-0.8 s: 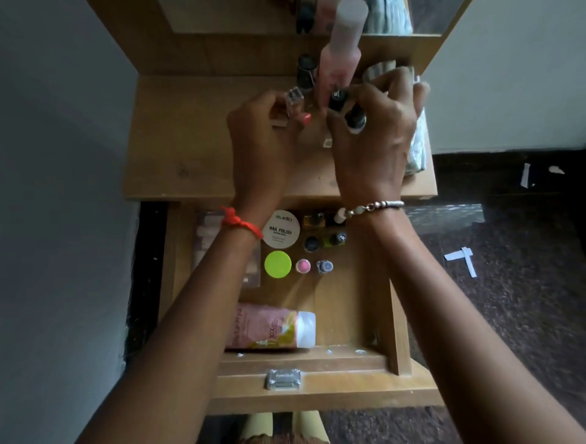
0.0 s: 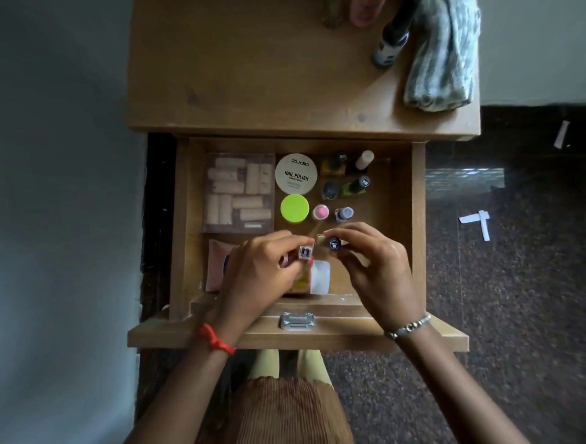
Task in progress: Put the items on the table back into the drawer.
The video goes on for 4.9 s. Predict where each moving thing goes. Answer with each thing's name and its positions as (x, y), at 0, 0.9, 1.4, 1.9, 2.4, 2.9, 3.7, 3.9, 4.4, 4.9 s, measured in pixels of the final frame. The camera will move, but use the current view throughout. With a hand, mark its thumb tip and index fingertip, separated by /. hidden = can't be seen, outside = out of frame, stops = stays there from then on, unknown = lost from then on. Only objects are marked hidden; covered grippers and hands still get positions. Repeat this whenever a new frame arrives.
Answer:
pink spray bottle with frosted cap: (365, 11) (365, 11) outside outside (414, 209) (390, 209) (378, 201) stops
clear bottle with round dark cap: (333, 14) (333, 14) outside outside (364, 246) (358, 255) (361, 257) (361, 256) (358, 248) (351, 253)
left hand: (309, 257)/(316, 238) (300, 272)/(287, 241) outside outside (365, 254)/(382, 235) (339, 262)/(373, 247) (342, 264)/(370, 249) (342, 263)/(372, 247) (338, 256)/(367, 234) (348, 253)/(377, 233)
right hand: (337, 251)/(325, 237) (372, 235)/(352, 214) outside outside (402, 211)/(423, 197) (382, 205)/(392, 199) (389, 193)/(394, 182) (403, 190)/(396, 185) (354, 264)/(356, 233) (350, 261)/(345, 242)

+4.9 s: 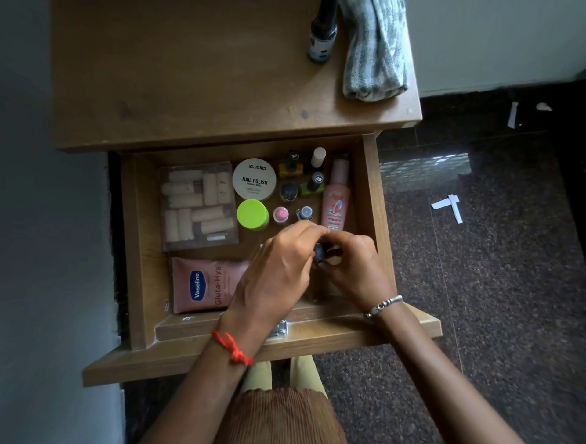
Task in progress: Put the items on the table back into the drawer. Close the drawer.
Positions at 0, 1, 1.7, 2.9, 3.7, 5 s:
black nail polish bottle with white label: (322, 34) (337, 30) (348, 264) (336, 281) (336, 281) hidden
wooden drawer with metal handle: (256, 252) (256, 252) (256, 252) (256, 252) (250, 223) (240, 158)
left hand: (312, 252)/(337, 229) (314, 62)/(322, 35) (302, 241)/(320, 221) (277, 391)/(286, 382) (243, 280)/(243, 272) (236, 164)/(242, 165)
right hand: (318, 260)/(311, 242) (342, 33)/(328, 14) (356, 274)/(339, 269) (318, 365)/(318, 373) (301, 281)/(300, 270) (290, 164)/(290, 154)

